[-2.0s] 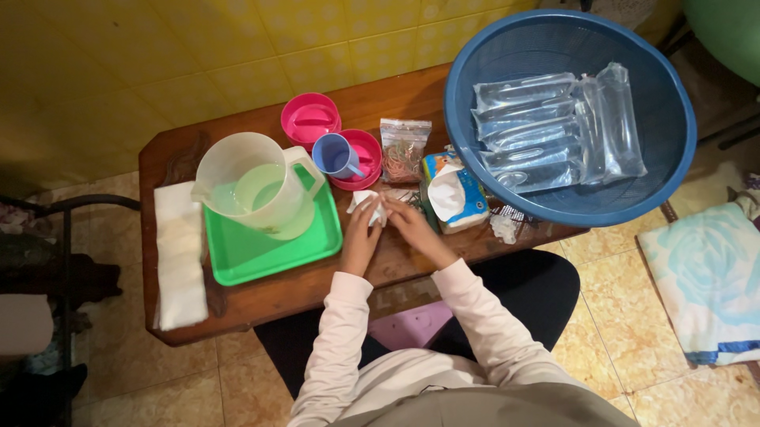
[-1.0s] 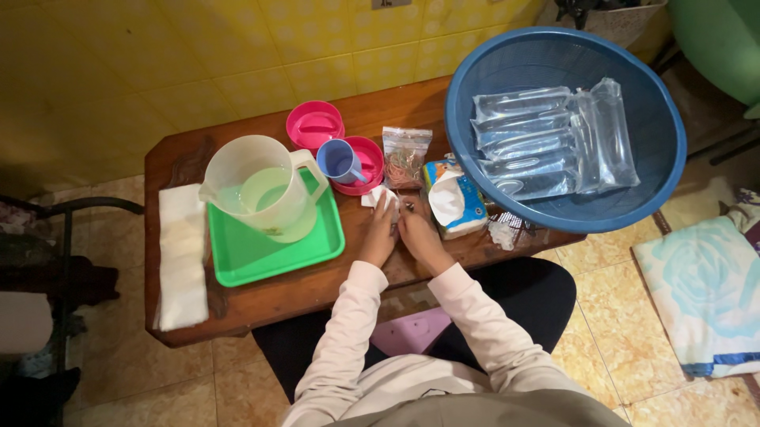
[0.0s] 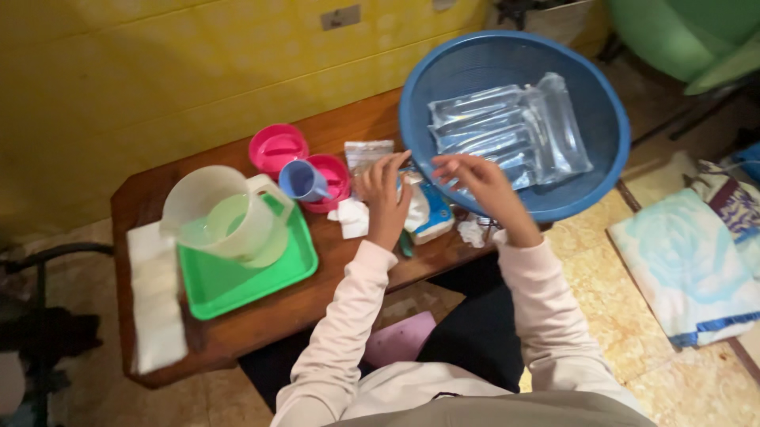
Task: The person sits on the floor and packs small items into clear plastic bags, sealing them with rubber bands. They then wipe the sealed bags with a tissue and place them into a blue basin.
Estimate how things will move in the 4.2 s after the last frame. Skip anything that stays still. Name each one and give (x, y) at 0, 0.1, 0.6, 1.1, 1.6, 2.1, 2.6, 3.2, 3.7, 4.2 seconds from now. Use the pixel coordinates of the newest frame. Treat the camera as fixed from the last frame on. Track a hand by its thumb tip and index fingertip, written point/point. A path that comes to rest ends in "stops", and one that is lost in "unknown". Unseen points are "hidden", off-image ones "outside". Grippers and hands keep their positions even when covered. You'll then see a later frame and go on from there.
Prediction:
water-filled clear plastic bag: (563, 125) (563, 125) (569, 115) (555, 114) (552, 111) (532, 99) (482, 98) (491, 109) stops
water-filled clear plastic bag: (538, 135) (538, 135) (549, 123) (539, 108) (539, 108) (539, 108) (539, 108) (549, 124) (547, 121) (550, 117)
left hand: (409, 181)/(408, 154) (445, 164)/(451, 141) (565, 132)/(554, 118) (560, 132)/(546, 121) (558, 121)/(549, 118) (506, 143)/(500, 102) (461, 137)/(464, 108) (459, 117)/(482, 95) (466, 136)/(472, 105) (470, 131)/(468, 106)
right hand: (452, 165)/(436, 162) (493, 139)/(480, 134) (558, 105)/(587, 87) (540, 124)/(567, 109) (541, 108)/(552, 106) (523, 86)/(520, 90) (489, 87)/(485, 105) (529, 131)/(555, 116) (528, 130)/(551, 119) (542, 110)/(548, 122)

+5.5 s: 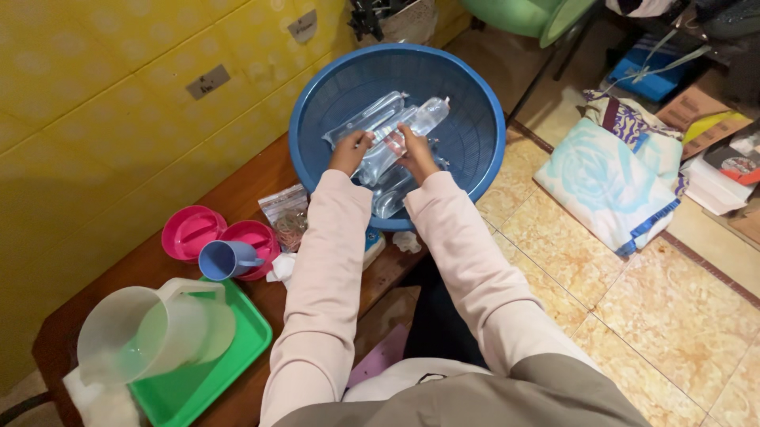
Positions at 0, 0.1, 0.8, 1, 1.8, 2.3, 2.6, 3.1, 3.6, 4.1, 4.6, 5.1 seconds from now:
water-filled clear plastic bag: (403, 138) (400, 142) (397, 146) (397, 144) (397, 134) (394, 138) (282, 227) stops
left hand: (375, 134)/(377, 132) (383, 150)/(378, 135) (376, 180)/(370, 152) (379, 177)/(374, 147) (378, 174)/(386, 133) (353, 140)/(349, 133) (317, 133)/(316, 133) (204, 220)/(214, 237) outside outside outside outside
right hand: (396, 116)/(394, 121) (393, 119)/(390, 125) (394, 128)/(402, 142) (418, 113)/(432, 118) (415, 110)/(430, 103) (411, 112)/(423, 96) (415, 103)/(421, 96) (278, 134)/(291, 158) outside outside outside outside

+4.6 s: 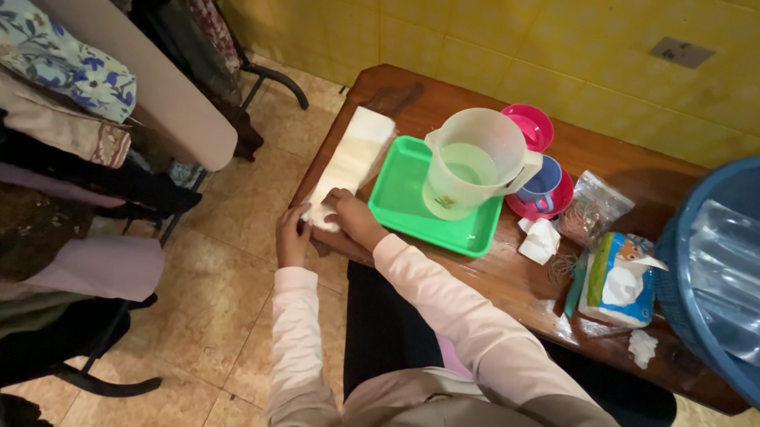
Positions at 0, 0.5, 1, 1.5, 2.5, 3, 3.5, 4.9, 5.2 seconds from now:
empty clear plastic bag: (346, 170) (352, 169) (357, 193) (483, 236) (615, 239) (625, 241) (617, 230) (598, 275) (604, 278)
left hand: (310, 222)/(308, 205) (312, 220)/(306, 200) (351, 180)/(345, 180) (486, 208)/(475, 208) (526, 269)/(524, 263) (519, 270)/(516, 269) (567, 251)/(572, 234) (600, 249)/(591, 242) (600, 252)/(600, 241)
right hand: (328, 220)/(324, 204) (335, 199)/(331, 199) (370, 181)/(367, 181) (517, 219)/(517, 207) (737, 212)/(730, 205) (750, 210)/(750, 205) (670, 220)/(674, 215) (612, 255)/(619, 252) (635, 265)/(638, 257)

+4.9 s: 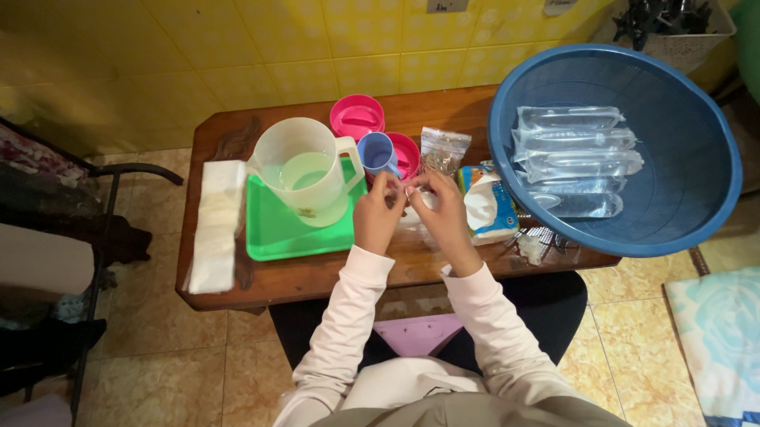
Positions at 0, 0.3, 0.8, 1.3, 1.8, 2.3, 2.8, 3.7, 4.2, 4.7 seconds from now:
empty clear plastic bag: (412, 211) (413, 211) (408, 203) (380, 193) (391, 201) (398, 200) (397, 199) (404, 201) stops
left hand: (406, 189)/(397, 187) (403, 192)/(397, 184) (391, 185)/(387, 176) (362, 180)/(345, 177) (372, 196)/(359, 199) (387, 192)/(372, 188) (387, 195)/(373, 180) (390, 202)/(381, 196) (390, 198)/(379, 194) (394, 199)/(387, 197)
right hand: (409, 190)/(412, 185) (424, 190)/(422, 183) (426, 180)/(427, 168) (398, 170)/(402, 161) (406, 196)/(415, 187) (406, 195)/(412, 190) (412, 198)/(413, 187) (419, 196)/(426, 189) (418, 197)/(428, 189) (423, 193)/(433, 189)

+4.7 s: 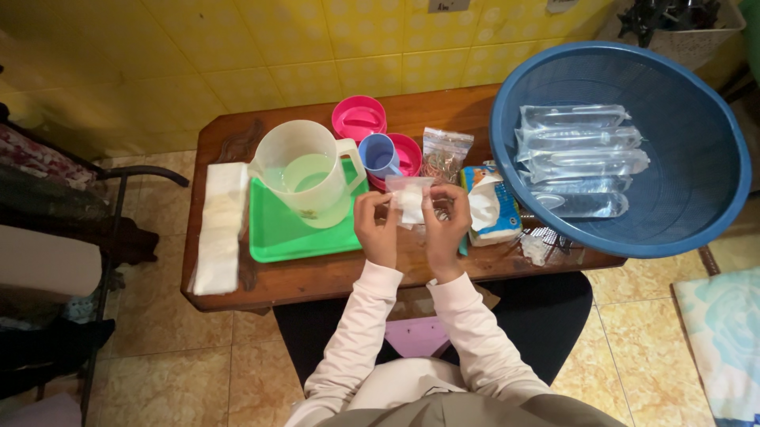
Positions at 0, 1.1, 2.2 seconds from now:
left hand: (396, 200)/(389, 198) (399, 209)/(401, 209) (402, 210)/(408, 210)
right hand: (424, 194)/(435, 190) (421, 208)/(426, 198) (415, 221)/(416, 211)

